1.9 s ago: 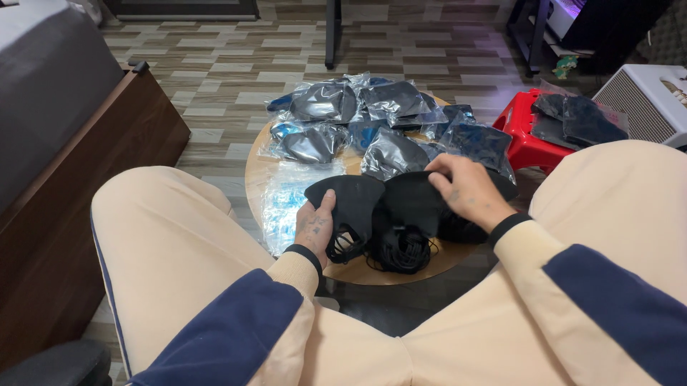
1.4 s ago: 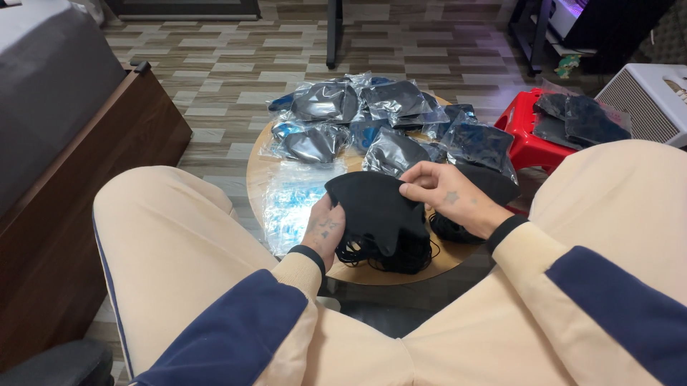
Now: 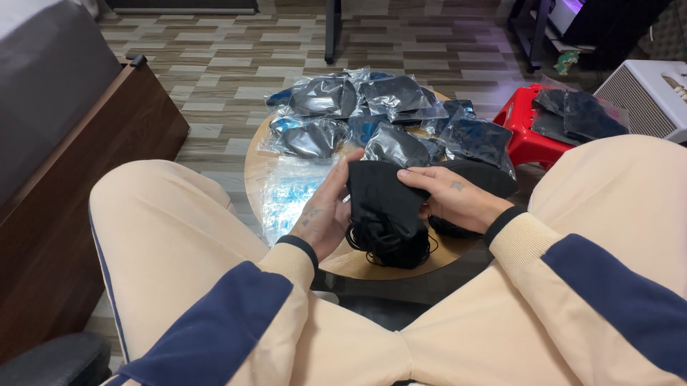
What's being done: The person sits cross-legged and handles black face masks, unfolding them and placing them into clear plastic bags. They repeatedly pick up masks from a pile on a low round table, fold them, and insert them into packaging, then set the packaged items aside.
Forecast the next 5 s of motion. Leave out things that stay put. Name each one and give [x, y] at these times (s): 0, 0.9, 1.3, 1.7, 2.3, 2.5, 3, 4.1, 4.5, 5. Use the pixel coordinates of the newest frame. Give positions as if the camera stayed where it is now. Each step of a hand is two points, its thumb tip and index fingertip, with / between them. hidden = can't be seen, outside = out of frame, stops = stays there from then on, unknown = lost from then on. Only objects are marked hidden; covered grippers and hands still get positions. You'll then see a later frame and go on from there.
small stack of black face masks: [384, 202] [404, 171] [395, 189] [386, 188] [348, 194] [348, 196] [345, 196] [371, 203] [377, 200] [381, 198]
black face mask: hidden hidden hidden hidden [396, 212] [396, 212] [401, 207] [379, 203] [383, 197] hidden
left hand: [344, 158]/[363, 153] [395, 224]/[391, 204] [397, 172]/[380, 167] [387, 171]/[381, 172] [340, 179]/[329, 186] [343, 178]/[329, 186] [335, 182]/[323, 188] [367, 180]/[359, 179] [367, 174]/[366, 179] [367, 173]/[365, 177]
right hand: [400, 174]/[390, 188] [420, 142]/[415, 147] [406, 156]/[399, 161] [394, 158]/[388, 164] [401, 217]/[403, 185] [404, 214]/[408, 180] [417, 186]/[418, 181] [401, 178]/[404, 178] [398, 176]/[404, 177] [391, 173]/[392, 183]

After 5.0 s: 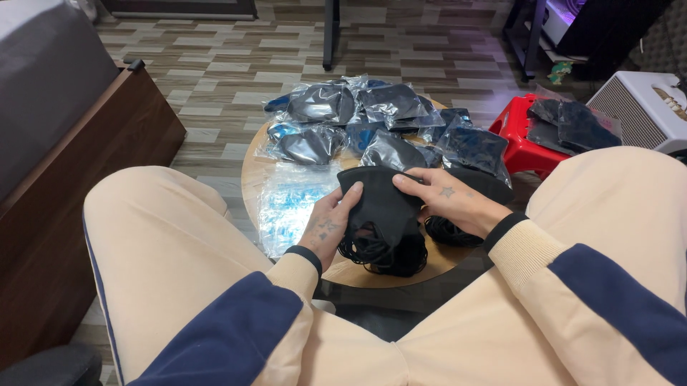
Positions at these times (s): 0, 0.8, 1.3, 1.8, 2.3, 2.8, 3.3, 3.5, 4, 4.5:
small stack of black face masks: [379, 204] [385, 207] [412, 174] [414, 181] [411, 182] [401, 144] [417, 138] [416, 137] [407, 152] [394, 178]
clear plastic bag: hidden hidden [308, 205] [308, 205] [302, 204] [338, 198] [373, 205] [380, 212] [382, 183] [381, 187]
left hand: [365, 179]/[363, 183] [370, 182]/[369, 184] [324, 204]/[309, 201] [295, 208]/[270, 203] [296, 188]/[290, 187] [343, 149]/[334, 148] [365, 172]/[363, 167] [371, 171]/[367, 158] [389, 166]/[383, 153] [400, 166]/[399, 134]
right hand: [389, 179]/[389, 189] [389, 174]/[391, 178] [412, 168]/[416, 171] [414, 174]/[419, 175] [411, 175]/[415, 173] [396, 140]/[398, 137] [420, 134]/[415, 118] [420, 134]/[414, 115] [399, 161]/[396, 147] [406, 176]/[394, 164]

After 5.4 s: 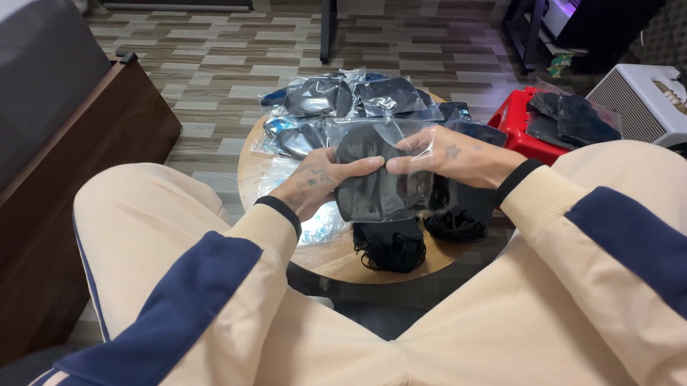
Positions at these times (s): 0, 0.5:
small stack of black face masks: [381, 177] [359, 150]
clear plastic bag: [386, 172] [356, 142]
left hand: [396, 164]/[378, 158] [361, 128]/[347, 135]
right hand: [390, 167]/[391, 161] [422, 136]/[413, 146]

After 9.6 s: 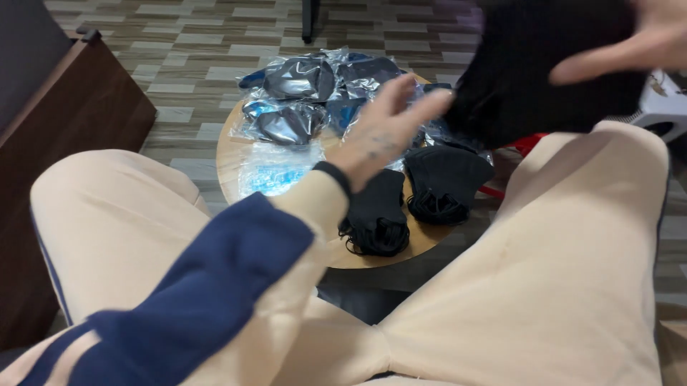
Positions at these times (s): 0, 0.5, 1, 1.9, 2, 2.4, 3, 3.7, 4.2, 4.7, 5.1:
thick stack of black face masks: [542, 70] [502, 149] [497, 148] [454, 180] stops
pile of black face masks: [443, 182] hidden hidden [354, 131] stops
black face mask: hidden hidden hidden hidden hidden hidden [369, 200] [369, 200] [386, 188] [349, 199] [321, 202]
left hand: [447, 100]/[415, 79] [505, 165]/[461, 115] [493, 168]/[446, 115] [314, 157]/[305, 154] [320, 163]/[308, 162] [334, 187]/[318, 179] [326, 185]/[325, 184] [324, 199]/[326, 196] [344, 165]/[335, 176] [350, 175]/[345, 187] [323, 180]/[315, 190]
right hand: [540, 93]/[542, 37] [506, 161]/[502, 116] [495, 157]/[499, 136] [357, 122]/[366, 99] [355, 123]/[362, 104] [387, 93]/[397, 72] [387, 200]/[386, 167] [392, 183]/[396, 170] [412, 165]/[410, 158] [382, 182]/[379, 176] [392, 203]/[391, 182]

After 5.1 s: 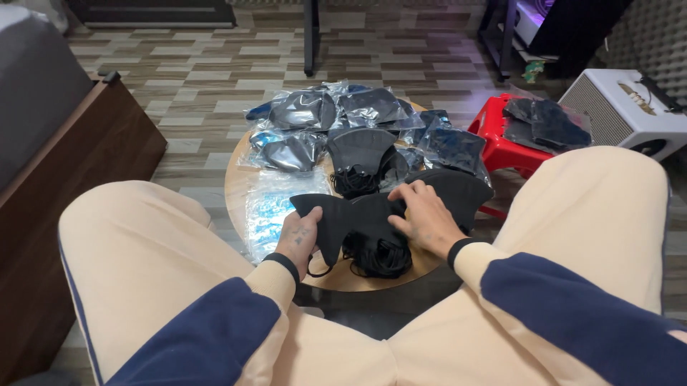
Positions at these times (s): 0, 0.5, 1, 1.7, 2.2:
black face mask: [325, 221] [325, 223] [322, 217] [350, 222] [362, 220]
black face mask: [376, 218] [376, 218] [383, 211] [358, 217] [366, 218]
left hand: [327, 200]/[319, 210] [324, 202]/[313, 210] [313, 194]/[311, 206] [334, 185]/[352, 198] [327, 179]/[349, 173]
right hand: [393, 220]/[392, 200] [393, 220]/[396, 189] [407, 189]/[406, 185] [379, 201]/[381, 200] [379, 196]/[373, 197]

